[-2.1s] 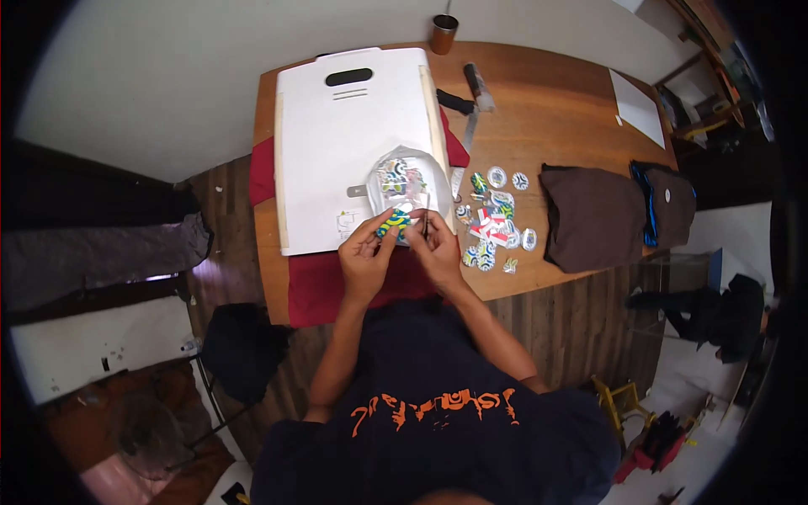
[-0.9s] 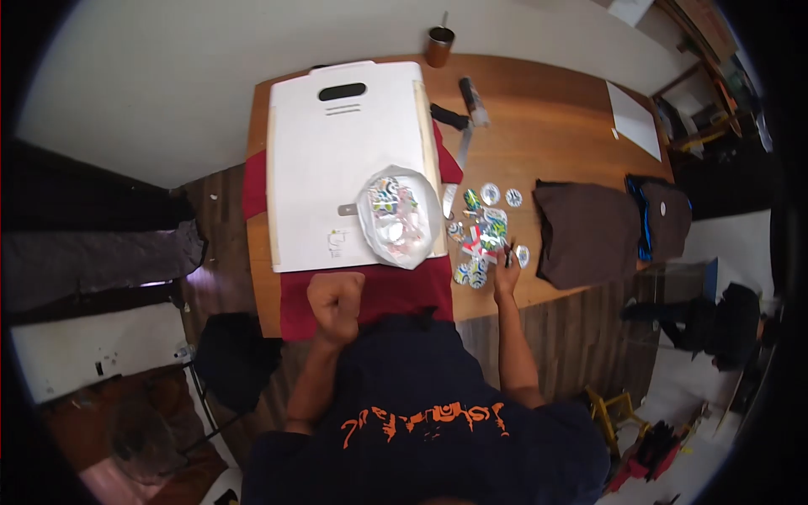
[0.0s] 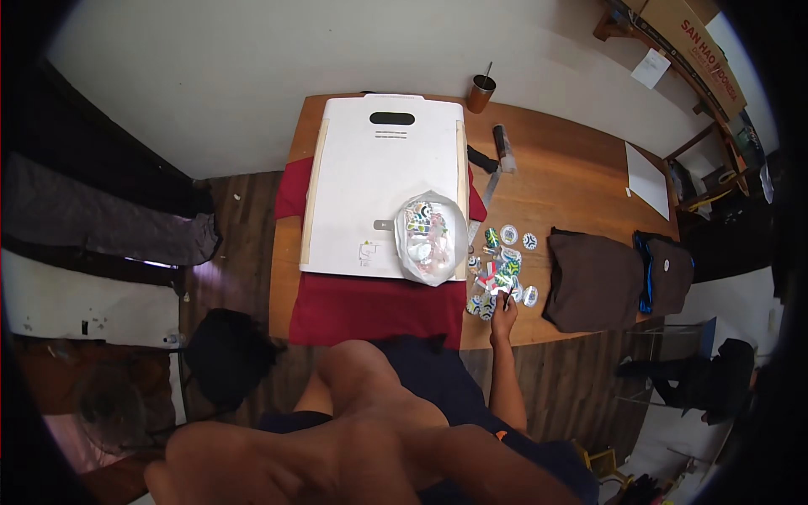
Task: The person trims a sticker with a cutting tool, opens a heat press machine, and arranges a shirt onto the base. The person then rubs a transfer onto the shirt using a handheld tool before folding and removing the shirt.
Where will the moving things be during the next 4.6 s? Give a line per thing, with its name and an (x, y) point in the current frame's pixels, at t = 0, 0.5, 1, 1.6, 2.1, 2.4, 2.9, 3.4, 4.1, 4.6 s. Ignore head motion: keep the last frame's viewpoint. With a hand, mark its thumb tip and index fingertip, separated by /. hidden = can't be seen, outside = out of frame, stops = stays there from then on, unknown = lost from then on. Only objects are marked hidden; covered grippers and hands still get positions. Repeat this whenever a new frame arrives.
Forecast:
small black thread snips: (506, 299) (508, 297) (505, 296) (502, 291) (501, 275) (502, 273) (496, 279) stops
white plastic bag of stickers: (431, 237) (431, 237) (431, 237) (431, 237) (431, 237) (431, 237) (432, 232) (515, 218) (513, 203) (513, 203)
left hand: outside outside/(306, 489) outside/(344, 444) (400, 271)/(393, 259) (404, 271)/(406, 263) (413, 276)/(413, 256) (425, 265)/(423, 241) (459, 266)/(462, 240) (383, 300)/(385, 299) (386, 364)/(397, 341)
right hand: (500, 294)/(498, 293) (501, 292)/(498, 290) (501, 291)/(499, 290) (499, 289)/(508, 285) (498, 276)/(512, 271) (498, 273)/(511, 270) (453, 256)/(464, 234) (531, 243)/(533, 234) (536, 237)/(534, 235) (426, 321)/(424, 303)

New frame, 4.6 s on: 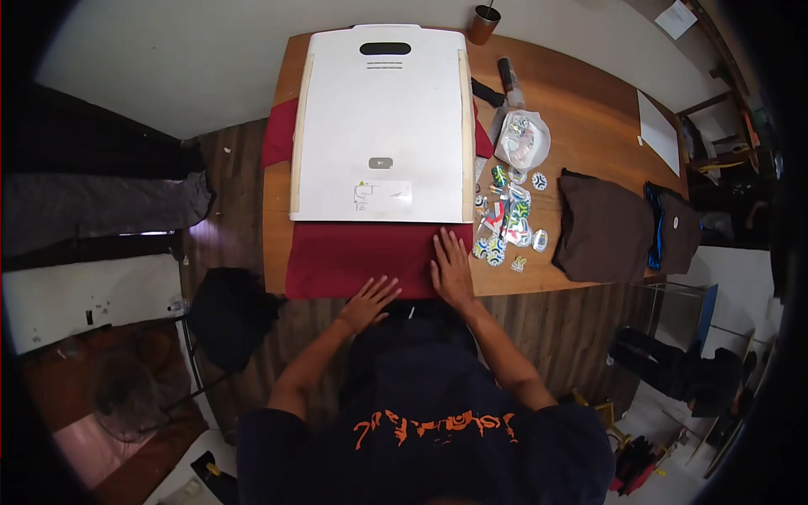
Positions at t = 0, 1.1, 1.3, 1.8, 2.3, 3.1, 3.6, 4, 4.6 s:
left hand: (389, 315)/(400, 290) (389, 319)/(395, 296) (398, 315)/(402, 299) (439, 270)/(444, 246) (411, 289)/(412, 274) (397, 273)/(392, 247) (396, 310)/(399, 296) (411, 294)/(422, 273) (409, 322)/(405, 317)
right hand: (430, 269)/(428, 249) (403, 281)/(395, 266) (419, 298)/(411, 285) (440, 321)/(429, 307) (429, 289)/(421, 276) (414, 299)/(408, 282) (432, 312)/(422, 301) (439, 320)/(432, 315) (435, 295)/(428, 282)

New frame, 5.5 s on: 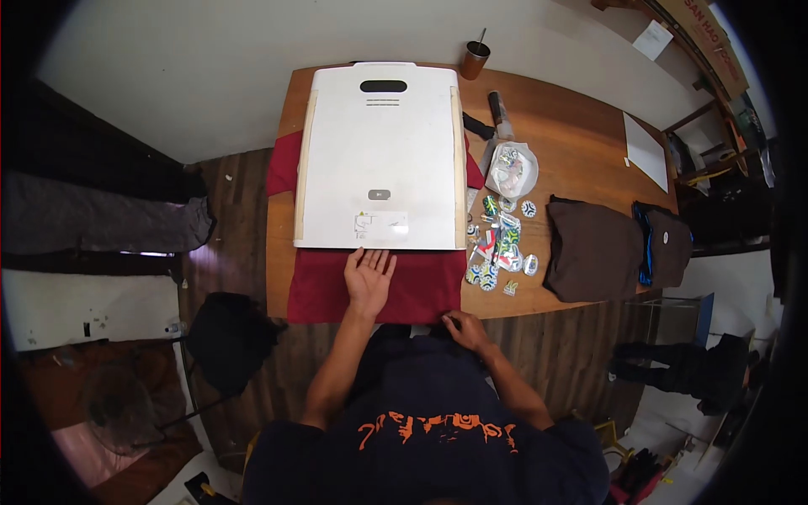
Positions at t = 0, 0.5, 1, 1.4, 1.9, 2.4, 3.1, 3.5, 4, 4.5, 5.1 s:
white heat press lid: (380, 155) (383, 124) (395, 55) (393, 42) (381, 36) stops
black rubbing pad: (477, 126) (477, 126) (480, 122) (471, 119) (477, 122) (414, 123) (414, 123) (414, 120) (415, 118) (436, 121) (417, 119)
left hand: (359, 248)/(376, 241) (325, 209)/(370, 184) (323, 9)/(374, 24) outside/(377, 10) (321, 144)/(309, 133) (303, 210)/(281, 200) (309, 208)/(295, 198) (310, 207)/(298, 200) stops
right hand: (446, 319)/(446, 317) (486, 271)/(483, 273) (488, 130)/(491, 123) (479, 127)/(481, 116) (480, 128)/(486, 118) (426, 126)/(424, 116) (426, 126)/(422, 117) (426, 124)/(422, 116) (426, 123)/(427, 114) (435, 129)/(446, 125) (416, 126)/(427, 122)

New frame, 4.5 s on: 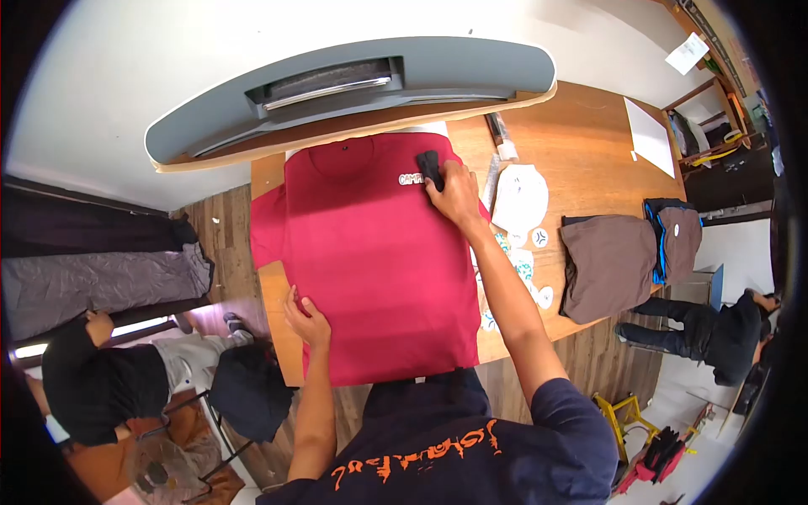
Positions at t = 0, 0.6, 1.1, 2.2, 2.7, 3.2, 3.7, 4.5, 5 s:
black rubbing pad: (431, 168) (408, 169) (413, 169) (402, 178) (402, 177) (405, 166) (406, 180) (469, 161) (471, 166)
left hand: (306, 296)/(295, 288) (305, 297)/(295, 289) (305, 297)/(295, 289) (305, 297)/(296, 289) (303, 297)/(295, 289) (303, 298)/(295, 289) (305, 297)/(297, 289) (304, 299)/(292, 290) (489, 352)/(472, 339)
right hand: (431, 181)/(442, 174) (407, 182)/(420, 174) (414, 182)/(426, 174) (417, 181)/(414, 169) (417, 182)/(415, 169) (422, 174)/(418, 162) (424, 182)/(422, 169) (486, 191)/(477, 165) (468, 340)/(464, 323)

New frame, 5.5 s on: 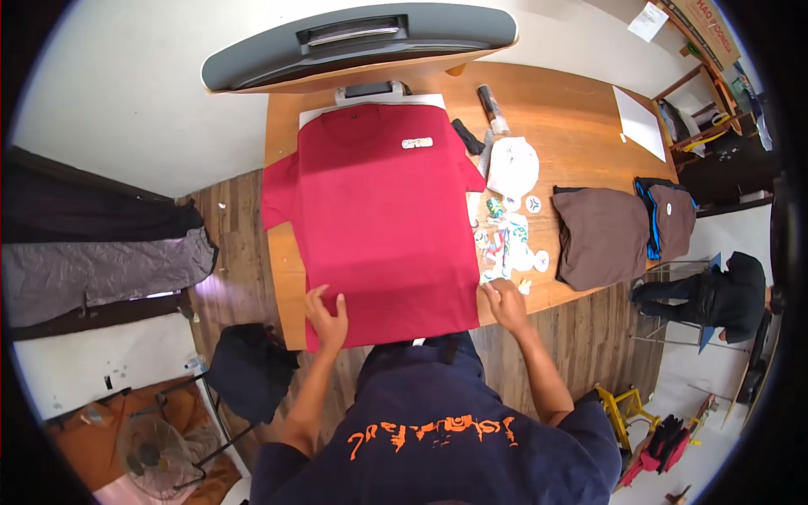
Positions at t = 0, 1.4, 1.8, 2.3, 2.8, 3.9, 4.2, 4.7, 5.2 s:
red t-shirt: (385, 221) (384, 238) (374, 224) (366, 200) (359, 182) (373, 174) (375, 173) (371, 166) (379, 182)
left hand: (342, 297)/(333, 290) (299, 353)/(294, 345) (249, 336)/(238, 322) (226, 300)/(224, 291) (210, 188)/(216, 189) (301, 212)/(292, 205) (278, 223)/(280, 223) (299, 192)/(291, 182) (292, 171)/(292, 172)
right hand: (481, 292)/(485, 282) (497, 315)/(496, 306) (517, 280)/(508, 271) (525, 243)/(528, 242) (500, 147)/(497, 149) (450, 188)/(456, 171) (470, 188)/(473, 192) (444, 169)/(446, 157) (462, 147)/(466, 146)

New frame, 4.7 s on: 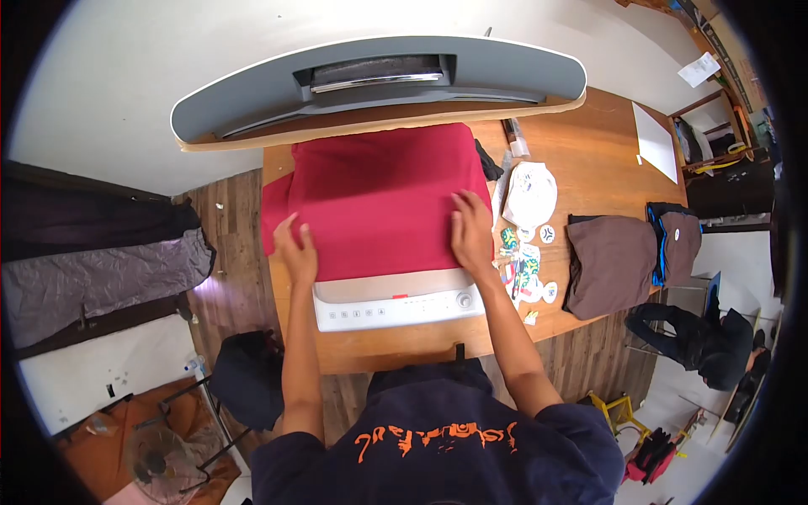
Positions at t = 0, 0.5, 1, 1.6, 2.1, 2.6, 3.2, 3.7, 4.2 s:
red t-shirt: (383, 203) (390, 215) (392, 231) (383, 213) (384, 216) (384, 207) (545, 271) (660, 282) (627, 264)
left hand: (302, 228)/(293, 215) (293, 197)/(294, 196) (334, 171)/(323, 160) (284, 189)/(276, 186) (296, 177)/(286, 166) (296, 179)/(288, 157) (467, 297)/(446, 248) (639, 305)/(641, 270) (613, 276)/(610, 249)
right hand: (464, 212)/(467, 196) (482, 179)/(486, 176) (441, 164)/(444, 154) (480, 169)/(482, 173) (465, 162)/(469, 160) (470, 157)/(477, 144) (637, 258)/(636, 244) (696, 281)/(694, 272) (650, 269)/(659, 255)

